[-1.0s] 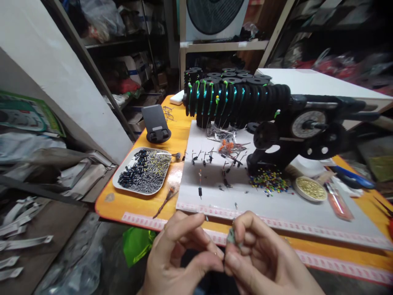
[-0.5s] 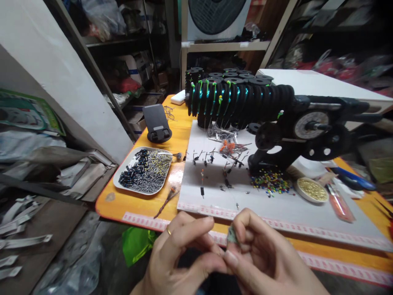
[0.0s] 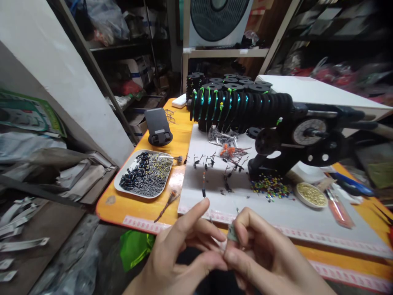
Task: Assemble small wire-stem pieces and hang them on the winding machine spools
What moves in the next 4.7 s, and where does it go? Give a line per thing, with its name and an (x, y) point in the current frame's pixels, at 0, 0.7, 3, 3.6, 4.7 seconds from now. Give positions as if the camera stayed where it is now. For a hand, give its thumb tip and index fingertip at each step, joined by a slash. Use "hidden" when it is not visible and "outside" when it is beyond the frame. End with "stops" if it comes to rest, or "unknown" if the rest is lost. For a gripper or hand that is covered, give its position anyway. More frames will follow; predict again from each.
wire-stem piece with black sleeve: (204, 191) (207, 187) (206, 198) (195, 191) (198, 193)
left hand: (221, 263)/(206, 205) (213, 238)/(193, 203) (213, 234)/(220, 247) (207, 218)/(213, 223) (206, 223)/(215, 231)
right hand: (225, 241)/(243, 251) (216, 226)/(228, 228) (258, 266)/(237, 256) (244, 237)/(242, 245) (242, 242)/(239, 249)

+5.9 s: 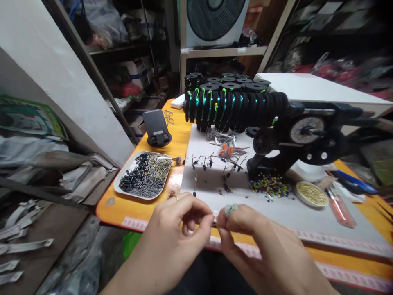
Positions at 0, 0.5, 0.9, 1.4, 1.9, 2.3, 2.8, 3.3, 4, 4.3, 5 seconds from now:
wire-stem piece with black sleeve: (195, 193) (199, 193) (203, 194) (199, 196) (194, 198) (201, 200) (194, 199) (194, 195) (203, 197) (204, 197) (207, 218)
tiny brass swivel: (221, 222) (219, 218) (217, 219) (214, 220) (211, 221) (210, 222) (208, 223) (211, 223) (217, 234) (213, 232) hidden
left hand: (208, 217)/(211, 226) (213, 216)/(221, 224) (211, 218)/(211, 225) (210, 219)/(209, 227) (204, 227)/(210, 233) (205, 220)/(202, 226) (200, 227)/(199, 235) (202, 229)/(208, 234) (214, 236)/(215, 238) (209, 233)/(210, 233) (196, 222)/(205, 223)
right hand: (231, 229)/(224, 233) (230, 221)/(235, 217) (232, 218)/(229, 213) (223, 239)/(216, 247) (222, 229)/(216, 234) (216, 227)/(207, 227) (215, 222)/(215, 233) (217, 224)/(217, 235) (214, 231)/(216, 248) (221, 240)/(214, 229) (215, 223)/(213, 230)

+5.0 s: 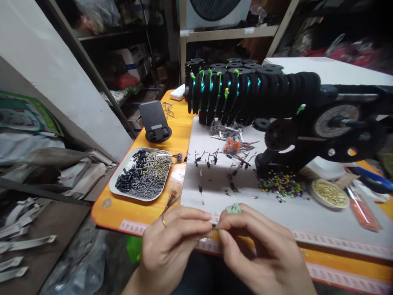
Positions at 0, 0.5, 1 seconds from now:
left hand: (201, 231)/(212, 233) (195, 221)/(204, 219) (184, 211)/(188, 214)
right hand: (223, 231)/(221, 240) (218, 224)/(214, 225) (204, 219)/(201, 219)

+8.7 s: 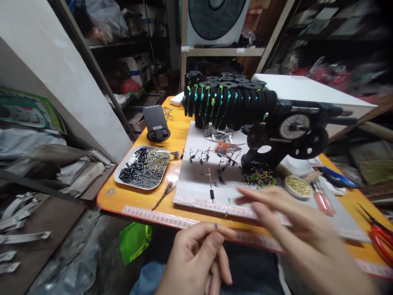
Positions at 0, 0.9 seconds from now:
wire-stem piece with black sleeve: (212, 193) (217, 176)
left hand: (221, 229)/(234, 240) (208, 250)/(218, 235)
right hand: (239, 204)/(228, 186) (211, 181)/(211, 196)

